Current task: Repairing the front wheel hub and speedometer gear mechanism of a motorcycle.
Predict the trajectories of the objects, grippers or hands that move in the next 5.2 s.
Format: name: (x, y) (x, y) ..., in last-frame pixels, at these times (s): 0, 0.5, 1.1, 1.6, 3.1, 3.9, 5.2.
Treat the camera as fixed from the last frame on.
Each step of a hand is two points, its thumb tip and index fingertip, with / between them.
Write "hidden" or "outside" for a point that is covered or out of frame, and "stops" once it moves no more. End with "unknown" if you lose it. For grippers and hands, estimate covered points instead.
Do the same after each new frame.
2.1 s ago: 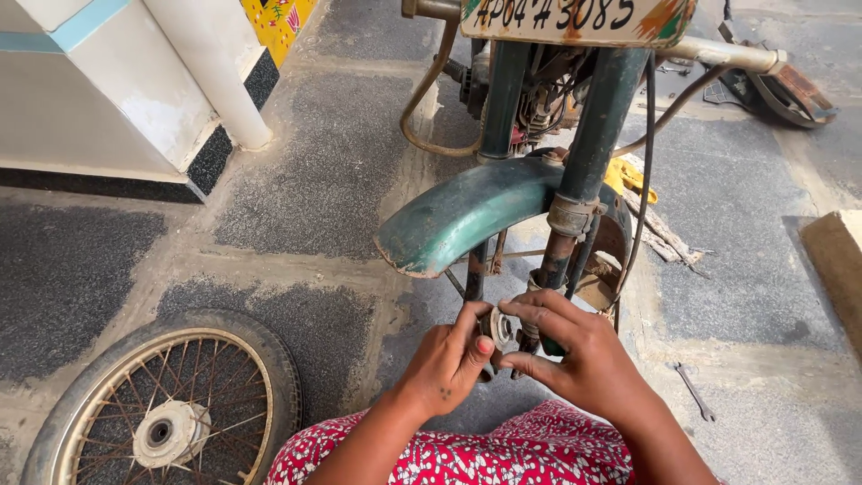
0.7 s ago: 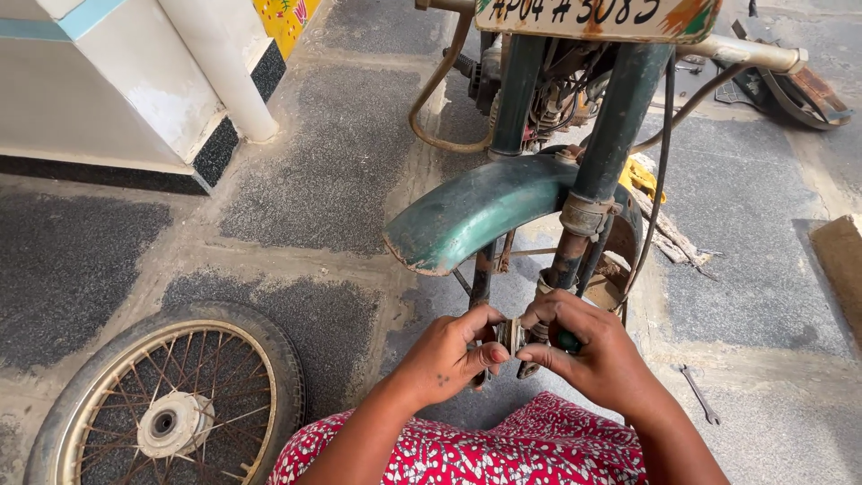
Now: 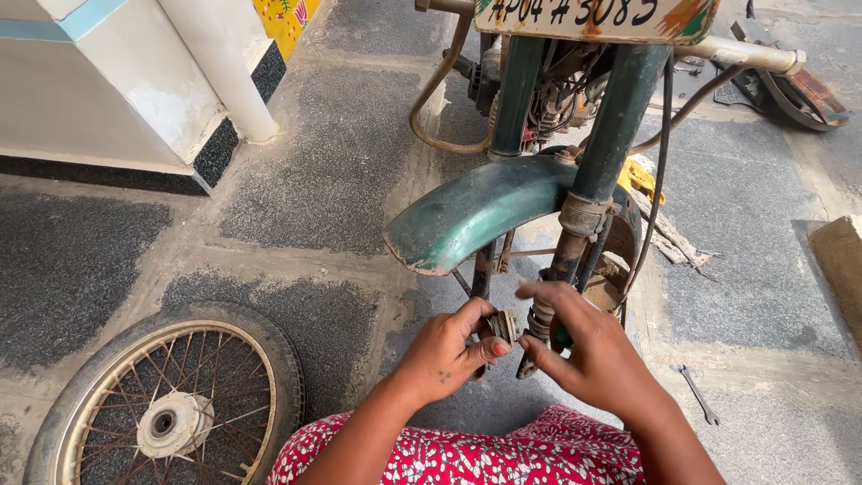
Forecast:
round metal speedometer gear with center bore: (506, 326) (516, 335) (518, 334) (518, 330) (518, 333) (556, 304) (609, 262)
metal ring housing: (494, 326) (498, 334) (507, 334) (507, 331) (507, 333) (468, 353) (471, 342)
green-handled screwdriver: (562, 337) (551, 345) (559, 343) (564, 341) (563, 345) (584, 360) (587, 350)
left hand: (513, 346)/(497, 324) (519, 352)/(495, 334) (519, 350)/(502, 334) (523, 358)/(496, 321) (520, 358)/(498, 318) (450, 287)/(497, 310) (447, 287)/(496, 308)
right hand: (522, 344)/(519, 290) (510, 366)/(504, 317) (519, 364)/(512, 318) (521, 364)/(512, 311) (514, 366)/(513, 313) (566, 324)/(553, 280) (649, 256)/(597, 245)

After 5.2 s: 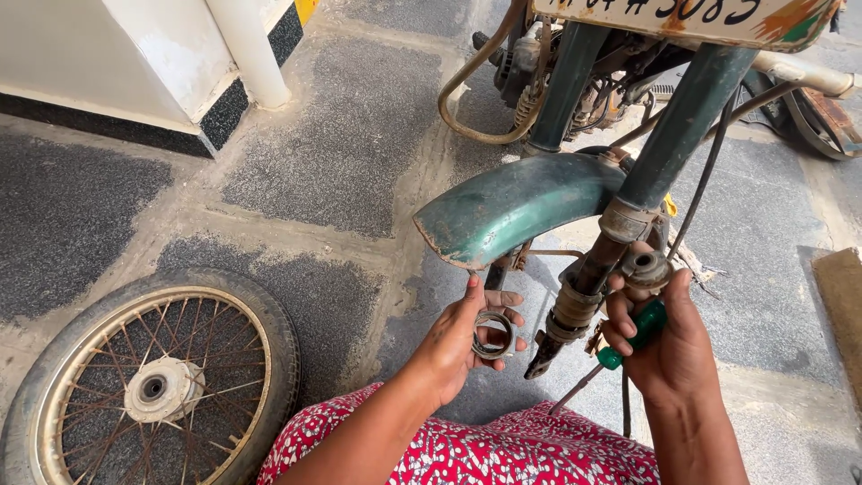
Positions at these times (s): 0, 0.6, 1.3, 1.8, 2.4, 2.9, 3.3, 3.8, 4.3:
round metal speedometer gear with center bore: (645, 268) (688, 276) (697, 292) (666, 288) (532, 322) (521, 334) (511, 336) stops
metal ring housing: (490, 335) (491, 327) (493, 326) (497, 324) (508, 328) (505, 334) (499, 337) stops
green-handled screwdriver: (612, 356) (624, 354) (621, 356) (618, 354) (578, 343) (563, 350) (553, 353) (551, 351) (563, 352)
left hand: (473, 277)/(517, 303) (475, 279)/(515, 303) (482, 282)/(514, 299) (495, 293)/(507, 291) (488, 293)/(521, 299) (495, 298)/(524, 303) (496, 297)/(528, 306) (499, 302)/(520, 305) (508, 314)/(516, 300)
right hand: (690, 267)/(633, 250) (756, 283)/(652, 263) (773, 288)/(659, 280) (742, 285)/(640, 272) (525, 352)/(531, 297) (513, 364)/(517, 312) (505, 367)/(508, 310) (508, 363)/(518, 310) (517, 364)/(526, 315)

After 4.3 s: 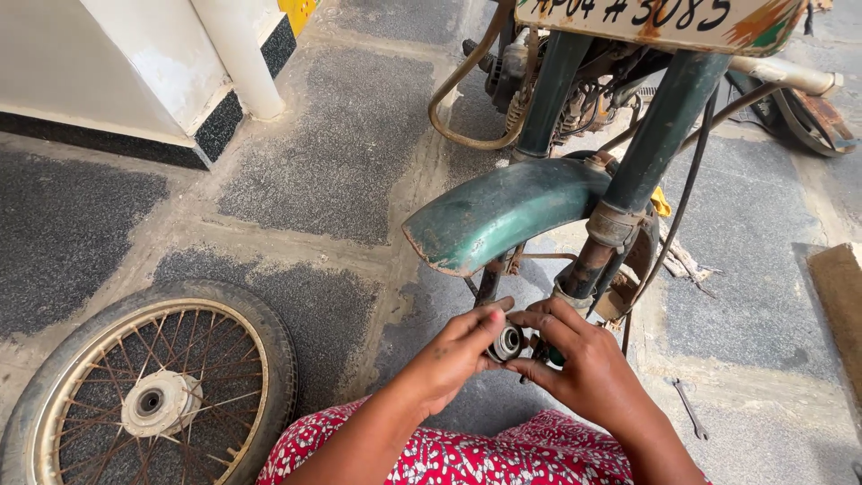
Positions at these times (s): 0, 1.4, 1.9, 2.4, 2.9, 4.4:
round metal speedometer gear with center bore: (508, 341) (529, 335) (521, 335) (515, 335) (519, 335) (520, 329)
metal ring housing: (496, 345) (503, 329) stops
green-handled screwdriver: (555, 356) (577, 355) (567, 357) (563, 357) (567, 359) (570, 351)
left hand: (501, 318)/(510, 304) (486, 299)/(515, 298) (503, 312)/(525, 304) (492, 304)/(522, 302) (496, 309)/(523, 303) (490, 303)/(521, 306)
right hand: (510, 368)/(518, 320) (525, 364)/(545, 322) (519, 359)/(538, 319) (514, 360)/(533, 316) (518, 361)/(532, 315) (521, 355)/(542, 315)

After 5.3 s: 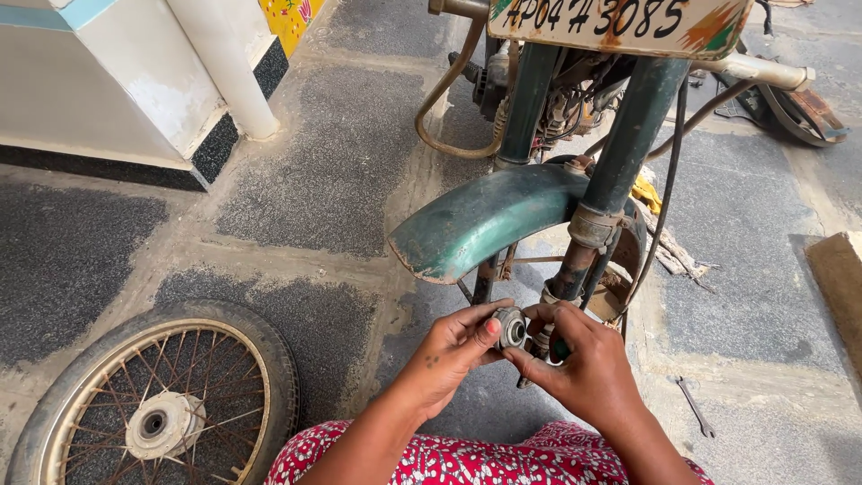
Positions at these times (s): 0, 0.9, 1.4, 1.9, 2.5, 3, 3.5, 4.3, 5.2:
round metal speedometer gear with center bore: (512, 329) (504, 330) (489, 334) (484, 329) (483, 331) (494, 321) (502, 327) stops
metal ring housing: (501, 329) (494, 331) (485, 333) (483, 329) (480, 331) (492, 323) (497, 330) stops
green-handled screwdriver: (559, 349) (545, 355) (535, 361) (538, 357) (537, 357) (548, 346) (543, 352) (559, 345) (557, 346)
left hand: (497, 324)/(513, 308) (478, 308)/(507, 312) (506, 346)/(510, 318) (498, 330)/(507, 316) (503, 337)/(508, 312) (480, 316)/(502, 300) (491, 324)/(503, 299) stops
right hand: (509, 356)/(531, 320) (503, 354)/(516, 310) (494, 360)/(504, 320) (499, 361)/(507, 316) (497, 361)/(507, 315) (508, 346)/(515, 305) (506, 357)/(504, 299) (519, 342)/(520, 312) (514, 344)/(519, 314)

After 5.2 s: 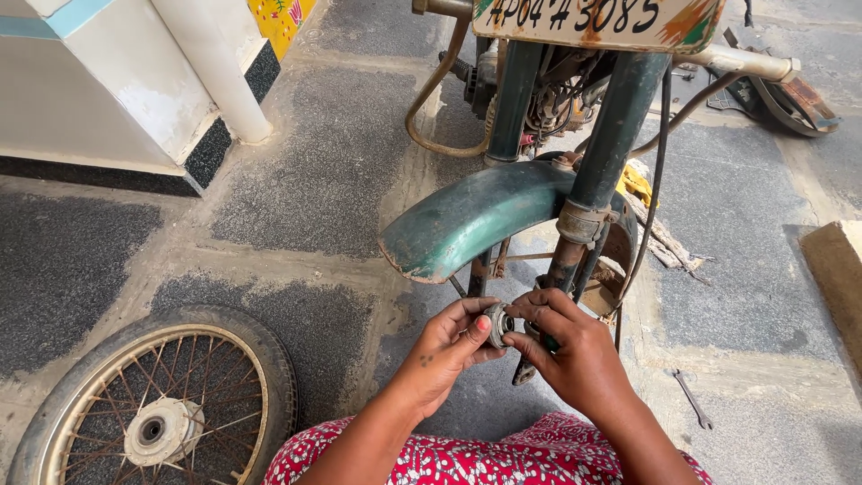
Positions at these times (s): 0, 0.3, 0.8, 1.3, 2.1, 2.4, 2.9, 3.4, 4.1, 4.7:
left hand: (486, 319)/(498, 308) (487, 321)/(498, 308) (480, 314)/(498, 307) (485, 319)/(504, 305) (499, 336)/(505, 304) (500, 338)/(506, 305) (492, 326)/(503, 306) (489, 323)/(502, 310) (493, 329)/(502, 307) (489, 323)/(496, 307)

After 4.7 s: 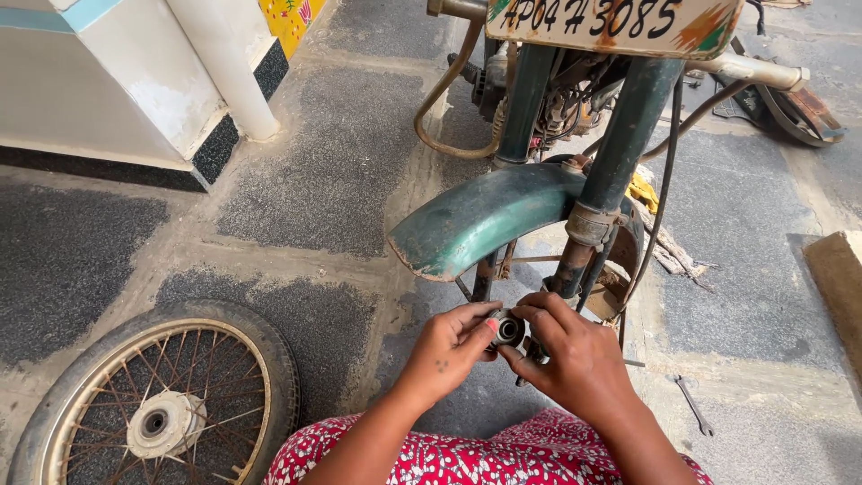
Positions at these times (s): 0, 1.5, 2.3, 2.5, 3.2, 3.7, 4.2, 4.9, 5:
round metal speedometer gear with center bore: (506, 329) (502, 326) (502, 320) (505, 324) (511, 327) (493, 322) (511, 341) (517, 349) (519, 348)
metal ring housing: (501, 329) (498, 326) (498, 319) (501, 323) (506, 326) (492, 326) (507, 342) (513, 351) (515, 349)
green-handled screwdriver: (544, 352) (539, 345) (550, 334) (556, 334) (558, 334) (586, 352) (623, 352) (619, 363) (618, 364)
left hand: (494, 324)/(502, 308) (486, 324)/(490, 290) (497, 342)/(502, 292) (497, 340)/(502, 292) (499, 336)/(508, 297) (479, 311)/(496, 301) (520, 370)/(515, 313) (536, 386)/(522, 320) (538, 386)/(523, 323)
right hand: (506, 349)/(517, 313) (497, 345)/(519, 314) (512, 332)/(524, 308) (521, 330)/(520, 304) (528, 324)/(526, 309) (600, 294)/(584, 298) (773, 305)/(713, 320) (769, 326)/(703, 356) (769, 338)/(701, 363)

